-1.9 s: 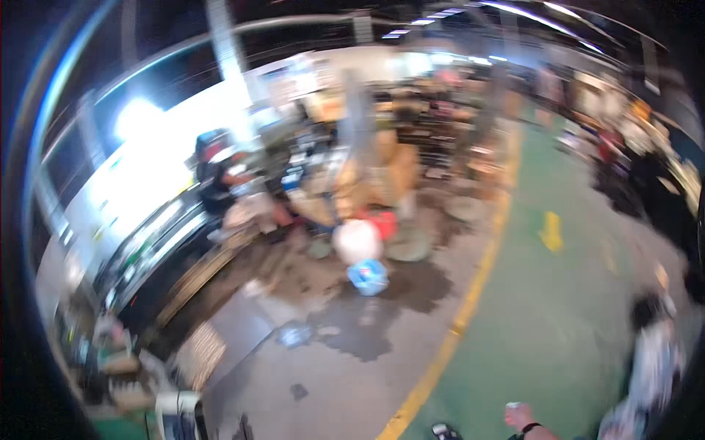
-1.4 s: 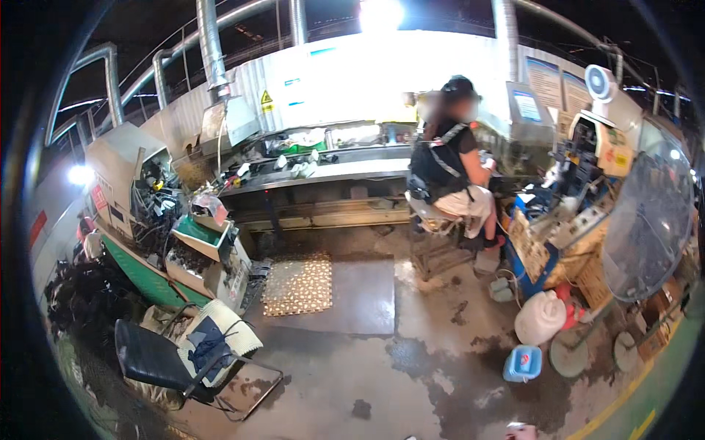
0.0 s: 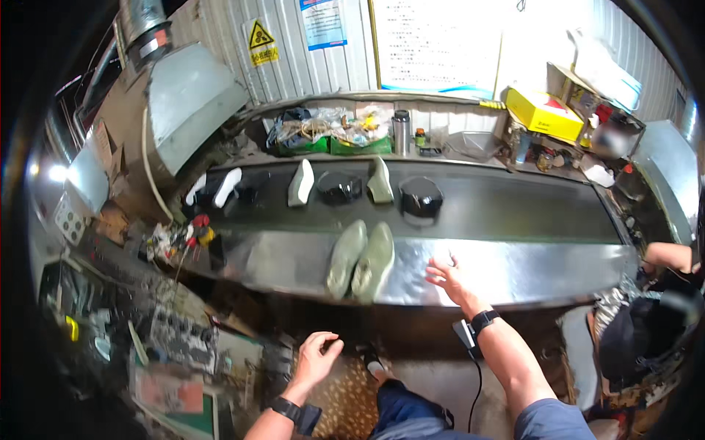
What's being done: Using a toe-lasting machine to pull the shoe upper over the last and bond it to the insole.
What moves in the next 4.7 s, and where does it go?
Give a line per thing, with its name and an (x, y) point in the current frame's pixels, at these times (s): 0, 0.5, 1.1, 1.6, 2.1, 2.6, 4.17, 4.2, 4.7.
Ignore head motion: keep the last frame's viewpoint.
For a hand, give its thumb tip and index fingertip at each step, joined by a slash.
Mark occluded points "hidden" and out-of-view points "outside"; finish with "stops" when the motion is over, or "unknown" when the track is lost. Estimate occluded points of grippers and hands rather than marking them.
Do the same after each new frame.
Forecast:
green shoe last: (346, 258) (361, 241) stops
green shoe last: (374, 262) (384, 247) (376, 228) stops
black glossy shoe upper: (421, 198) (421, 173) (402, 160) (306, 229) (238, 225) (227, 224) (285, 256) (287, 255) (287, 266)
green shoe last with insole: (380, 181) (380, 181) (383, 163) (280, 256) (273, 237) (273, 237) (280, 274) (282, 273) (288, 279)
left hand: (341, 344)/(333, 335) (381, 285)/(363, 252) (345, 245)/(340, 239) (288, 267)/(284, 266) (231, 212)/(245, 215) (213, 216)/(221, 216) (277, 230)/(281, 235) (280, 229)/(283, 235) (287, 239)/(279, 240)
right hand: (435, 258)/(447, 254) (425, 178)/(437, 180) (382, 180)/(403, 162) (309, 253)/(321, 240) (233, 237)/(247, 236) (235, 249)/(253, 243) (288, 313)/(283, 297) (288, 311)/(283, 293) (288, 305)/(304, 276)

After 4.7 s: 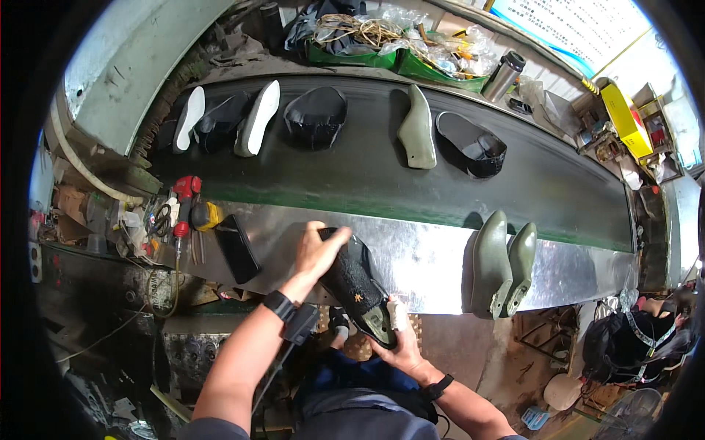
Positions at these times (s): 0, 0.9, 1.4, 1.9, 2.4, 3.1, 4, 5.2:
black glossy shoe upper: (354, 280) (287, 325) (200, 419) (168, 404) (174, 403) (183, 400) (173, 395) (172, 394)
green shoe last with insole: (376, 318) (335, 390) outside outside (206, 439) (216, 431) (214, 424) (219, 404)
left hand: (344, 236)/(322, 228) (202, 329)/(190, 325) outside outside outside outside outside/(171, 434) outside
right hand: (370, 340)/(391, 303) (274, 349)/(272, 331) outside (160, 438)/(158, 436) (157, 428)/(157, 430) (162, 425)/(163, 423) (167, 432)/(169, 431) (234, 391)/(235, 377)

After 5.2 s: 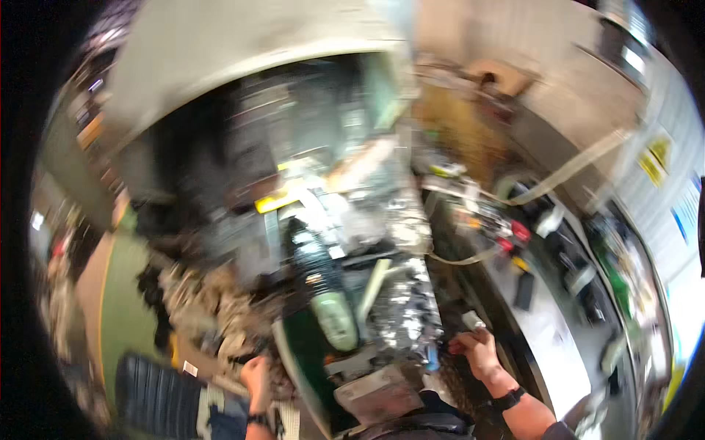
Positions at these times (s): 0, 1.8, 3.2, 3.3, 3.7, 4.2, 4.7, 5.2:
black glossy shoe upper: hidden (639, 360) (641, 346) (639, 347) (620, 343) (588, 359) (583, 350) (572, 362)
green shoe last with insole: (611, 354) (617, 355) (605, 331) (605, 331) (605, 331) (605, 331) (581, 367) (580, 377)
left hand: (262, 359)/(264, 358) (563, 335)/(564, 322) (625, 322)/(621, 336) (621, 318)/(617, 337) (589, 309)/(588, 335) (567, 341)/(564, 346) (570, 328)/(563, 325) (559, 351)/(551, 335)
right hand: (461, 335)/(461, 330) (600, 377)/(613, 366) (595, 376)/(596, 375) (593, 376)/(593, 381) (585, 381)/(590, 371) (540, 403)/(553, 395) (532, 384)/(562, 388) (526, 403)/(552, 390)

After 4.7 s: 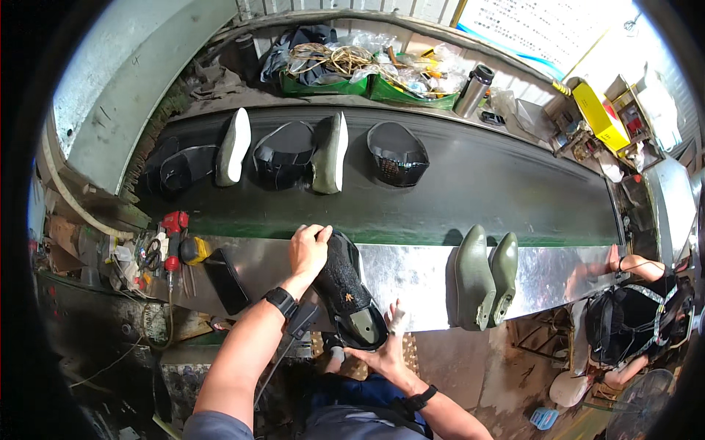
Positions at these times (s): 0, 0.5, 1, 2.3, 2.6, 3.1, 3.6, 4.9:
black glossy shoe upper: (347, 285) (353, 307) (297, 327) hidden hidden hidden hidden hidden
green shoe last with insole: (362, 323) (376, 339) (345, 353) hidden hidden outside stops
left hand: (329, 229)/(321, 231) (346, 266)/(319, 258) (280, 267)/(271, 269) outside outside outside outside outside
right hand: (352, 343)/(399, 306) (373, 361)/(385, 322) (369, 361)/(382, 297) outside outside outside outside outside

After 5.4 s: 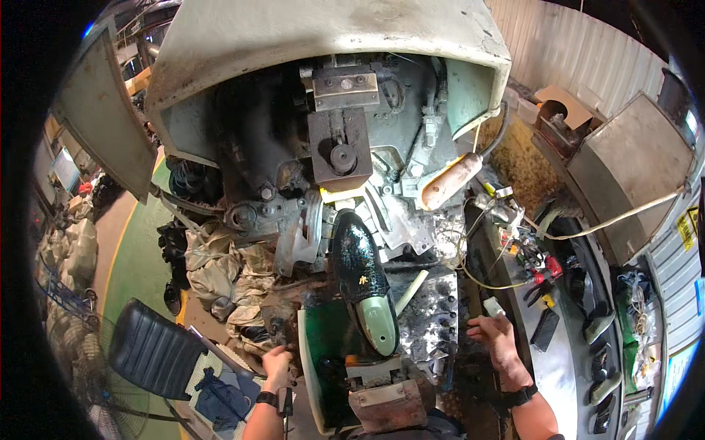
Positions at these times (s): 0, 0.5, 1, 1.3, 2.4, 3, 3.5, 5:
black glossy shoe upper: hidden hidden (317, 394) (244, 415) outside hidden hidden hidden
black glossy shoe upper: (600, 419) (600, 419) (600, 419) (600, 419) (600, 419) (642, 416) (632, 420) (533, 402)
green shoe last with insole: (605, 389) (605, 389) (605, 389) (605, 389) (605, 389) (605, 389) (607, 403) (538, 428)
left hand: (286, 352)/(285, 346) (335, 369)/(329, 359) (318, 396)/(301, 377) (196, 366)/(211, 344) (552, 376)/(544, 381) (525, 376)/(518, 377) (535, 381)/(530, 381) (570, 379)/(564, 379)
right hand: (481, 320)/(478, 319) (467, 328)/(465, 325) (435, 363)/(439, 351) outside/(338, 422) outside (602, 436)/outside (588, 411)/(604, 412) outside/(538, 432)

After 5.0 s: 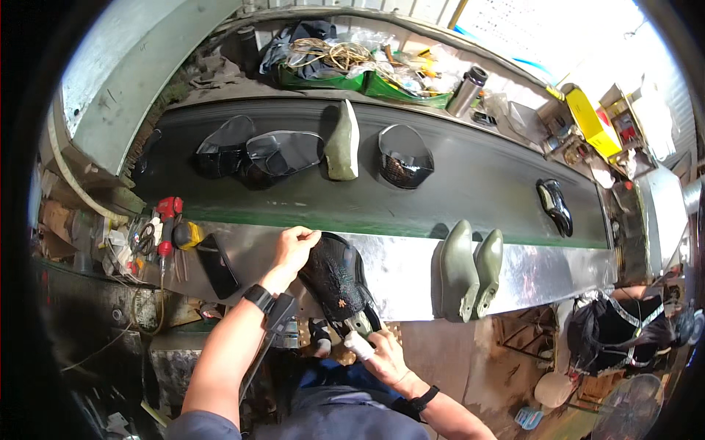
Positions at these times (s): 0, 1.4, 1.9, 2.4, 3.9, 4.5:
black glossy shoe upper: (336, 280) (267, 347) outside outside (150, 439) (150, 437)
green shoe last with insole: (359, 322) (323, 396) outside outside stops
left hand: (320, 235)/(318, 240) (212, 325)/(199, 319) unknown
right hand: (362, 353)/(360, 335) (277, 344)/(275, 330) outside outside outside outside

